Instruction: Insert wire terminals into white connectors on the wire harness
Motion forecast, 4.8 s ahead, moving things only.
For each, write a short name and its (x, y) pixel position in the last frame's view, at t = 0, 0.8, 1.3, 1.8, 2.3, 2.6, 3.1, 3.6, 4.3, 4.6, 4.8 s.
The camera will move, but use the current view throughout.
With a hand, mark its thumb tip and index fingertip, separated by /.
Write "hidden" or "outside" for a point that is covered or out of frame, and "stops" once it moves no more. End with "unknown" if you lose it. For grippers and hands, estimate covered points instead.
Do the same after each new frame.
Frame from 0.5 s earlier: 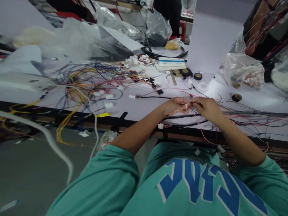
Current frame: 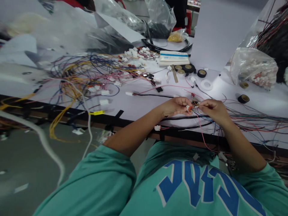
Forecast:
multicolored wire harness: (229, 117) (225, 117) (225, 117) (225, 117) (225, 117) (226, 115) (226, 113) (226, 113) (225, 113) stops
left hand: (190, 110)/(191, 107) (190, 112)/(192, 108) (191, 111)/(192, 109) (191, 112)/(192, 109) (192, 108)/(192, 105) (190, 104)/(190, 103) (188, 103)/(188, 103) (188, 104)/(188, 104) (191, 110)/(187, 110) (190, 109)/(184, 112) (189, 110)/(183, 112)
right hand: (200, 107)/(198, 110) (199, 110)/(197, 115) (196, 111)/(196, 116) (197, 112)/(198, 116) (195, 111)/(192, 110) (196, 115)/(190, 108) (201, 117)/(190, 111) (202, 116)/(189, 110) (199, 116)/(189, 111) (198, 114)/(189, 110) (196, 113)/(188, 110)

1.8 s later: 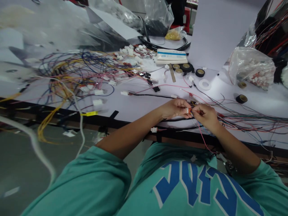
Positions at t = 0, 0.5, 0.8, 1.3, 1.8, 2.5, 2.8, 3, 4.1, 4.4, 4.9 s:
multicolored wire harness: (223, 118) (223, 117) (224, 116) (224, 114) (224, 114) (223, 114) (223, 115) (221, 115) (217, 120) (219, 121) (217, 119)
small white and orange connector: (188, 110) (187, 107) (186, 104) (184, 105) (184, 105) (185, 107) (183, 108) (184, 106) stops
left hand: (189, 113)/(190, 110) (189, 108)/(190, 106) (188, 105)/(188, 103) (186, 104)/(186, 104) (186, 104)/(186, 104) (189, 110)/(185, 110) (188, 109)/(181, 112) (187, 111)/(181, 112) (187, 110)/(182, 111) (188, 110)/(182, 111) (188, 106)/(183, 110)
right hand: (195, 113)/(196, 117) (193, 112)/(190, 110) (194, 115)/(188, 109) (199, 117)/(188, 111) (200, 117)/(186, 110) (197, 116)/(187, 111) (196, 115)/(187, 110) (194, 113)/(186, 110) (234, 142)/(229, 136) (239, 131)/(234, 124) (194, 143)/(188, 137)

